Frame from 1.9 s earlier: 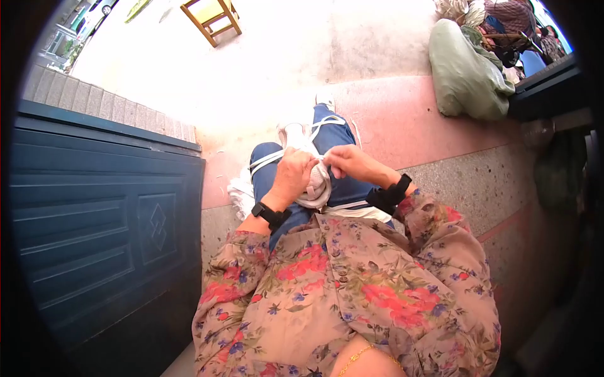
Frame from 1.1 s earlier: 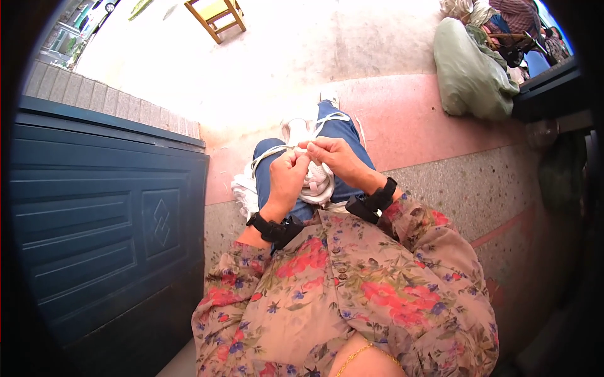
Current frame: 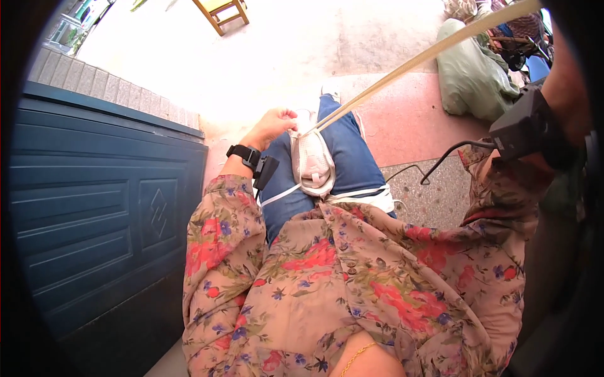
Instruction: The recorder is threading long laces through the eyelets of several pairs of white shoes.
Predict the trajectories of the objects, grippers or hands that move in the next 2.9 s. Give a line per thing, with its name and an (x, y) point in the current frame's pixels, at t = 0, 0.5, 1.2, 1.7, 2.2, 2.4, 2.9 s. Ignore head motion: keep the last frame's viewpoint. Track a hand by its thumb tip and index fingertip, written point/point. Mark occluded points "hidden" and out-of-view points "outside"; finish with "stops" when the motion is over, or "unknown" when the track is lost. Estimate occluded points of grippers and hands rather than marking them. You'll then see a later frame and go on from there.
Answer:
long white shoelace: (331, 119) (349, 112) (404, 91) (366, 111) (329, 130) stops
left hand: (294, 123)/(296, 121) (311, 125)/(313, 121) (315, 128)/(318, 113) (289, 116)/(288, 115) (297, 131)/(291, 131) (294, 132)/(294, 136) (286, 128)/(286, 128)

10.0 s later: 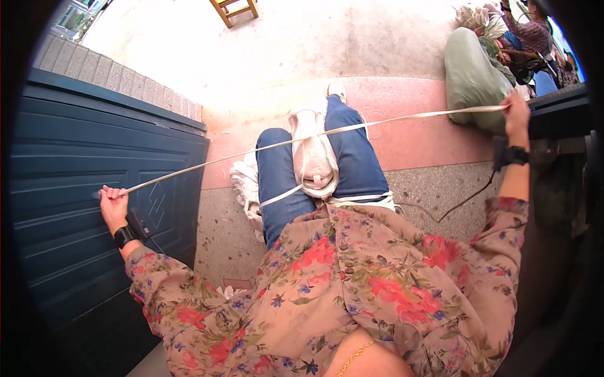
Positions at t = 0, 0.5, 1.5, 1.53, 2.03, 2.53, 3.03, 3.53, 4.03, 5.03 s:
long white shoelace: (316, 135) (309, 138) (312, 138) (312, 138) (316, 138) (312, 139) (316, 137) (320, 140) (322, 137) (407, 122)
left hand: (102, 185)/(107, 184) (291, 147)/(292, 147) (295, 147)/(292, 149) (297, 147)/(294, 149) (299, 147)/(295, 148) (304, 158)/(294, 152) (305, 136)/(303, 135) (316, 154)/(315, 152) (315, 137)/(309, 135) (315, 134)/(309, 126)
right hand: (508, 89)/(504, 87) (331, 142)/(331, 143) (326, 140)/(327, 139) (325, 138)/(327, 137) (326, 142)/(332, 142) (327, 148)/(333, 145) (331, 147)/(332, 146) (330, 147)/(333, 146) (328, 145)/(324, 142) unknown

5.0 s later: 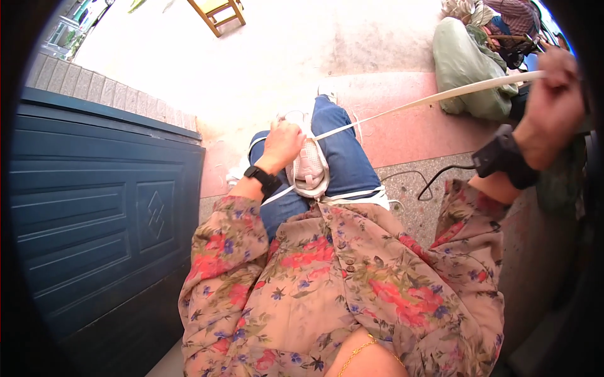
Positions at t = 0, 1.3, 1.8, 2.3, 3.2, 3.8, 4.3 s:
white sneaker: (307, 157) (298, 158) (319, 150) (303, 158) stops
long white shoelace: (382, 115) (314, 142) (374, 99) (321, 107) (303, 149) stops
left hand: (303, 138)/(296, 131) (270, 161)/(270, 161) (301, 141)/(294, 143) (265, 124)/(275, 136) (283, 162)/(285, 156) (281, 159)/(280, 160) (288, 154)/(282, 154)

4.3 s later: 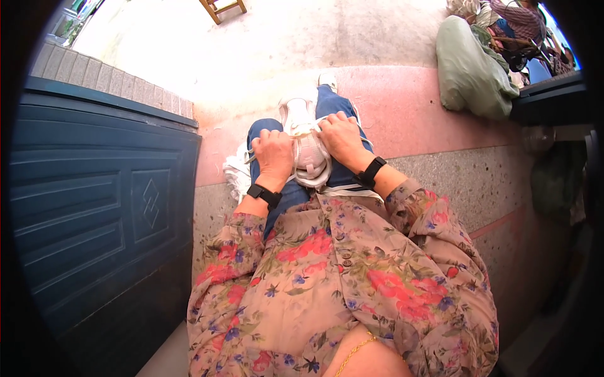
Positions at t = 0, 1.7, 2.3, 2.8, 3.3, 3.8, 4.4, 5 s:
long white shoelace: (304, 134) hidden (309, 136) (314, 130) (376, 125) (324, 133) (308, 137) (327, 144)
left hand: (292, 140)/(285, 140) (318, 128)/(316, 117) (288, 133)/(287, 118) (287, 126)/(285, 117) (301, 137)/(303, 136) (248, 109)/(254, 125) (254, 128)/(258, 130) (306, 142)/(303, 139)

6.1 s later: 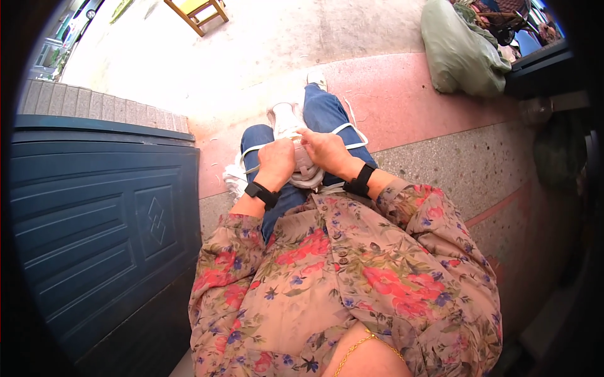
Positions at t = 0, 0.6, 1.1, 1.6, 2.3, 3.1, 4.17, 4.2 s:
long white shoelace: (298, 139) (297, 137) (288, 136) (280, 134) (291, 136) (291, 141) stops
left hand: (288, 151)/(286, 152) (297, 141)/(292, 138) (159, 67)/(168, 61) (146, 93)/(154, 88) (270, 145)/(272, 138) (288, 154)/(287, 148) (271, 161)/(271, 144) (273, 161)/(273, 144)
right hand: (307, 143)/(300, 130) (305, 136)/(302, 123) (323, 128)/(325, 129) (312, 139)/(313, 139) (310, 144)/(311, 143) (298, 146)/(295, 140) (324, 141)/(316, 135) (324, 141)/(318, 135)

